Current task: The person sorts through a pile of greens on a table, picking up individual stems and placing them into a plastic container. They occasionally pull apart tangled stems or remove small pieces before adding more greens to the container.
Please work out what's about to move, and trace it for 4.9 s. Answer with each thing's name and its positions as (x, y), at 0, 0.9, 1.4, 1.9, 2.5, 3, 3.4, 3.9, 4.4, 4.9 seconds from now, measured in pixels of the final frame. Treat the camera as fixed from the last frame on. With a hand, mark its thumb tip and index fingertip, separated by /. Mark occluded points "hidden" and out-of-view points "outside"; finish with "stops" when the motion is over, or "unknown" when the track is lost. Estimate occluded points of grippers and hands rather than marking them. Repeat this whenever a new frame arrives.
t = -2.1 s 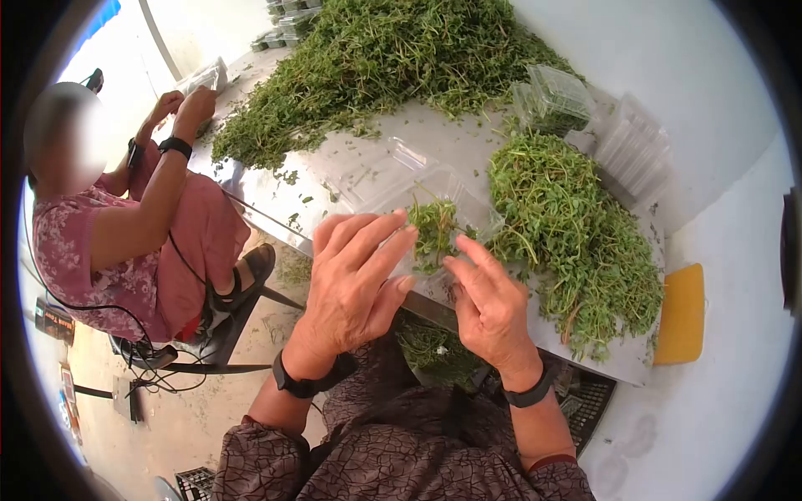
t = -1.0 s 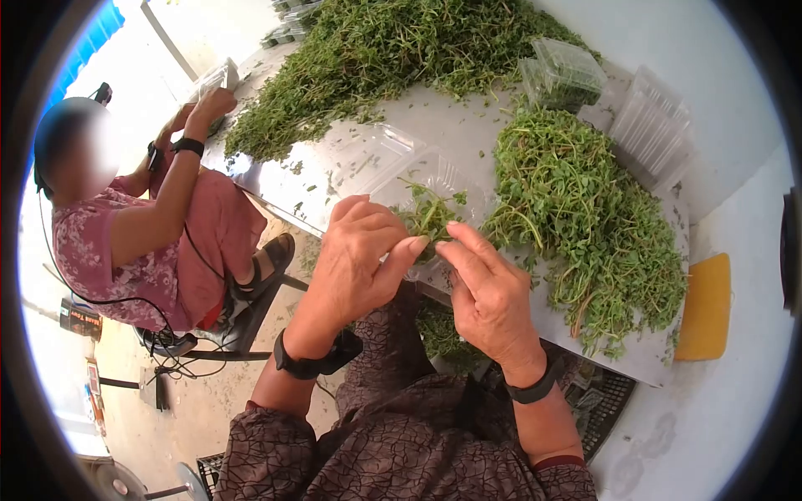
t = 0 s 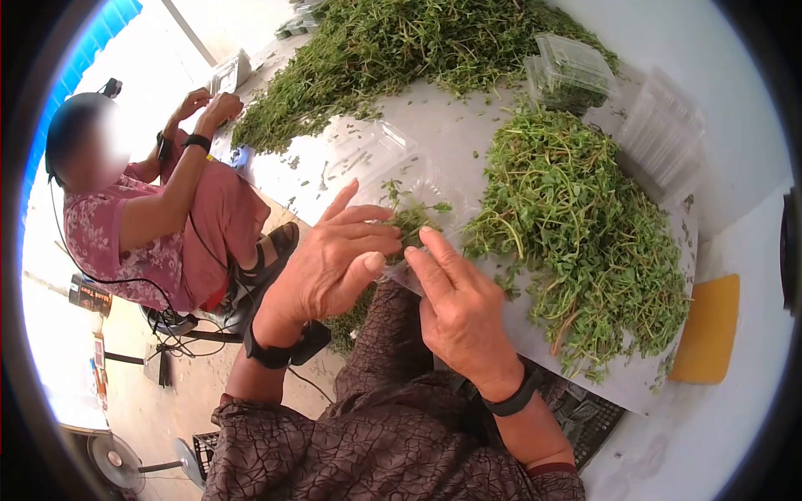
clear plastic clamshell container: (396, 188) (391, 200) (389, 199) (392, 199) (395, 198) (400, 196) (410, 196) (418, 197) (412, 188) (412, 195)
small clump of leafy greens: (411, 219) (387, 229) (378, 231) (390, 228) (395, 231) (395, 231) (395, 231) (395, 231) hidden hidden
bunch of long green stems: hidden hidden hidden hidden (576, 301) (583, 289) (578, 286) (566, 243) (419, 197) (413, 228)
left hand: (392, 256)/(399, 243) (364, 301)/(378, 247) (369, 292)/(371, 249) (392, 304)/(387, 252) (378, 278)/(397, 264) (366, 275)/(389, 265) (371, 272)/(389, 260) (372, 270)/(390, 254) (374, 272)/(391, 257) (375, 278)/(373, 254)
right hand: (429, 287)/(415, 251) (435, 280)/(410, 252) (435, 279)/(410, 255) (433, 285)/(411, 253) (558, 292)/(590, 276) (577, 286)/(580, 295) (600, 272)/(595, 274) (626, 215)/(620, 209) (453, 143)/(446, 145) (452, 242)/(445, 215)

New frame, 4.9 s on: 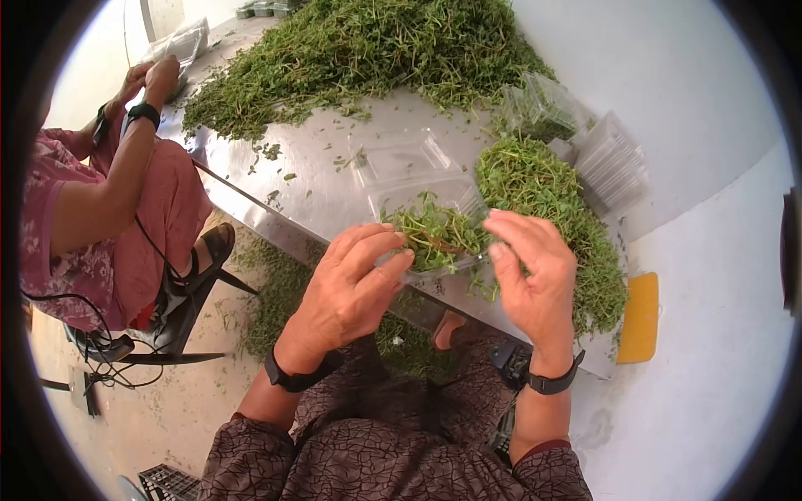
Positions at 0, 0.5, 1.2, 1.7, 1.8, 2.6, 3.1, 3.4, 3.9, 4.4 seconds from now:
bunch of long green stems: (439, 233) (427, 236) (430, 234) (430, 233) (430, 233) (413, 226) (413, 226) (413, 226) (413, 226) hidden
thin green sprig: hidden hidden hidden hidden hidden hidden (525, 255) (513, 241) (516, 230) (409, 203)
left hand: (394, 283)/(409, 258) (391, 287)/(409, 263) (417, 310)/(424, 259) (419, 297)/(430, 260) (421, 296)/(430, 262) (376, 268)/(401, 248) (367, 262)/(388, 240) (358, 266)/(383, 240) (344, 270)/(357, 243) (335, 266)/(349, 238)
right hand: (493, 247)/(492, 223) (445, 255)/(460, 253) (449, 296)/(454, 264) (440, 280)/(452, 265) (438, 278)/(450, 265) (552, 295)/(559, 280) (533, 270)/(547, 254) (519, 254)/(524, 255) (538, 236)/(538, 234) (444, 202)/(454, 214)

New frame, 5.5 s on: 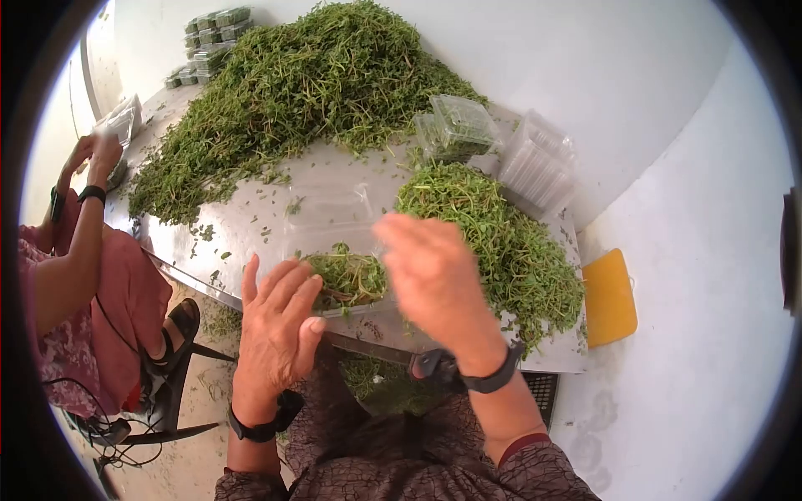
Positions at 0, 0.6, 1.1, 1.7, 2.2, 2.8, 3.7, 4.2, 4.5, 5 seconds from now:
tangled leafy stems: hidden (483, 229) (504, 208) (593, 191) (533, 218) (394, 327) (413, 397) (408, 397) (413, 400) (404, 377)
left hand: (324, 313)/(312, 285) (287, 332)/(289, 306) (284, 331)/(292, 309) (285, 324)/(297, 302) (406, 372)/(401, 298) (408, 360)/(393, 287) (405, 413)/(403, 394) (381, 406)/(403, 385) (396, 405)/(415, 391) (407, 365)/(408, 353)
right hand: (388, 259)/(383, 235) (493, 233)/(495, 232) (534, 206)/(534, 197) (613, 200)/(609, 194) (556, 230)/(549, 219) (406, 354)/(404, 342) (427, 402)/(416, 382) (422, 393)/(423, 394) (443, 392)/(436, 397) (434, 387)/(437, 382)

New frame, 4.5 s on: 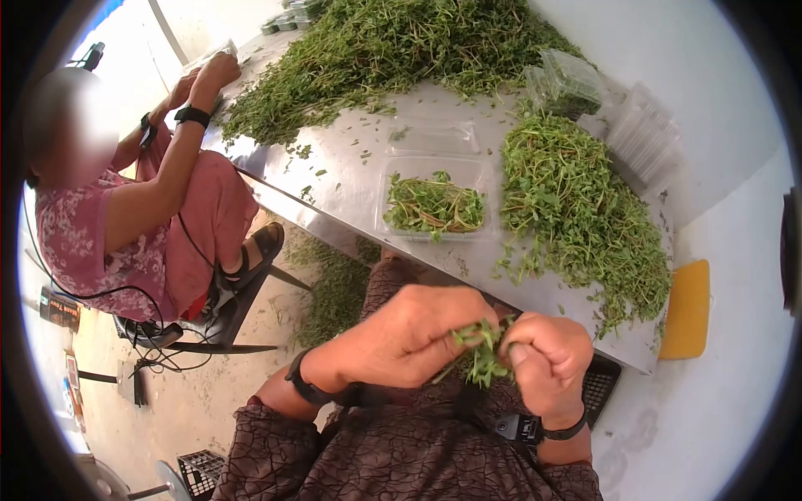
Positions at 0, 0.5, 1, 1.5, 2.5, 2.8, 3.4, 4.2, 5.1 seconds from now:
clear plastic clamshell container: (434, 179) (434, 179) (434, 179) (434, 179) (434, 179) (434, 179) (432, 197) stops
tangled leafy stems: (481, 348) (480, 322) (467, 321) (450, 202) (450, 202) (450, 202) (450, 202) (450, 202) hidden
short torn stem piece: hidden hidden (608, 284) (577, 294) (566, 295) (566, 293) (565, 294) (569, 296) hidden
left hand: (465, 342)/(489, 330) (488, 302)/(492, 290) (479, 301)/(489, 286) (452, 227)/(474, 165) (438, 240)/(440, 189) (423, 256)/(435, 224) (410, 279)/(420, 259) (436, 292)/(440, 250) (429, 286)/(433, 257)
right hand: (516, 343)/(508, 345) (508, 336)/(513, 331) (607, 299)/(605, 293) (579, 297)/(580, 295) (570, 298)/(572, 292) (569, 296)/(571, 292) (569, 293)/(570, 292) (575, 289)/(573, 287) (477, 200)/(481, 172)

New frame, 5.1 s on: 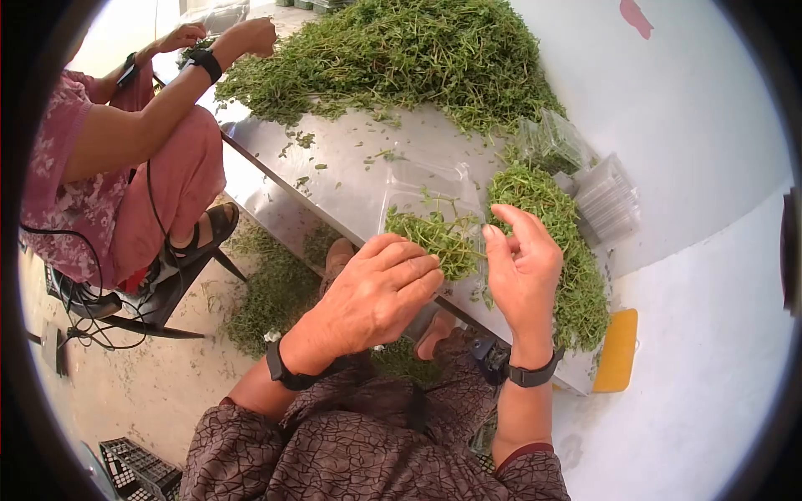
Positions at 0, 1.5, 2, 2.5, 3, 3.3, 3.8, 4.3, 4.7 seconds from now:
long sparse-leaved stem: hidden hidden (485, 199) (507, 189) (518, 215) (518, 220) (575, 272) (548, 333) (537, 346)
left hand: (425, 299)/(440, 274) (437, 296)/(441, 266) (439, 296)/(438, 270) (441, 297)/(440, 273) (440, 291)/(447, 260) (460, 276)/(453, 235) (454, 272)/(448, 236) (506, 360)/(517, 322) (507, 365)/(507, 374)
right hand: (486, 231)/(494, 208) (480, 222)/(481, 204) (485, 202)/(481, 190) (543, 167)/(542, 167) (533, 206)/(534, 202) (536, 217)/(535, 213) (602, 275)/(601, 268) (578, 336)/(572, 329) (566, 343)/(561, 338)

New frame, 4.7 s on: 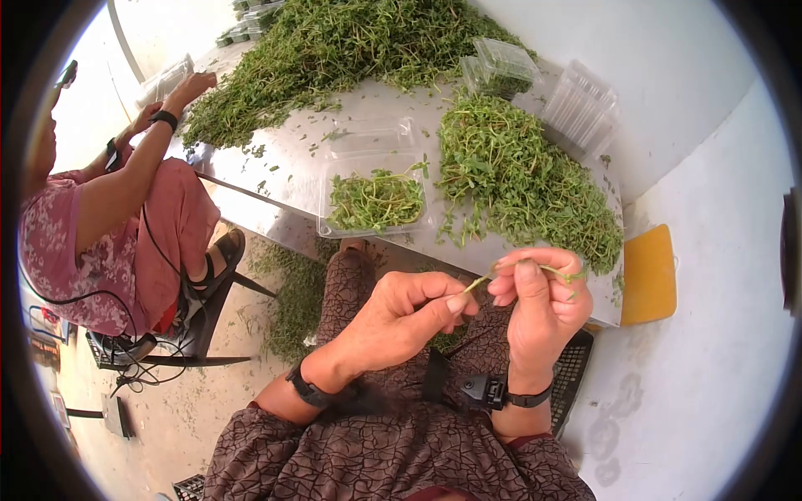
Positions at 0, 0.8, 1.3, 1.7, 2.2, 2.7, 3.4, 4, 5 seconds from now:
long sparse-leaved stem: (494, 272) (456, 265) (440, 287) (443, 276) (441, 300) (429, 316) hidden hidden hidden
left hand: (463, 301)/(474, 312) (440, 270)/(463, 277) (446, 270)/(465, 272) (446, 289)/(454, 296) (428, 314)/(427, 308) (403, 330)/(414, 328) (332, 194)/(342, 152) (384, 233)/(383, 209) unknown
right hand: (526, 261)/(521, 256) (458, 277)/(456, 247) (453, 301)/(432, 246) (455, 309)/(433, 277) (458, 302)/(442, 283) (437, 312)/(427, 303) (437, 182)/(436, 159) (533, 214)/(537, 199) (494, 155)/(488, 133)

